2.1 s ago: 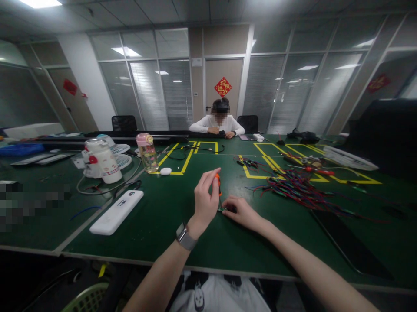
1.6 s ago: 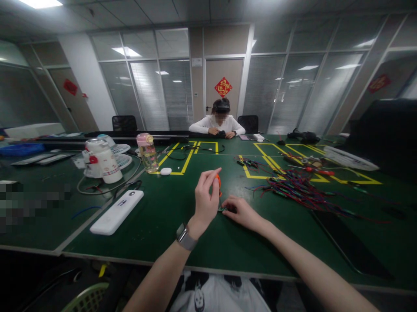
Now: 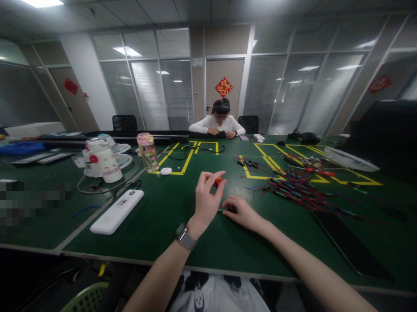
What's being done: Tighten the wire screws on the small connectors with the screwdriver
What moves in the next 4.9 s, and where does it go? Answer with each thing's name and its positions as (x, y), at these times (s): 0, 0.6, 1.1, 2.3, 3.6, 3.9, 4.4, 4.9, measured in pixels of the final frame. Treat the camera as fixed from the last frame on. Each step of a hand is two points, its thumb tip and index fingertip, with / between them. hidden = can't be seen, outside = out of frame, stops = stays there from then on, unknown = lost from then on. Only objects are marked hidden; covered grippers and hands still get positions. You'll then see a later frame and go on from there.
left hand: (222, 181)/(224, 172) (221, 180)/(223, 172) (222, 180)/(223, 173) (225, 180)/(229, 172) (225, 172)/(230, 164) (225, 172)/(230, 167) stops

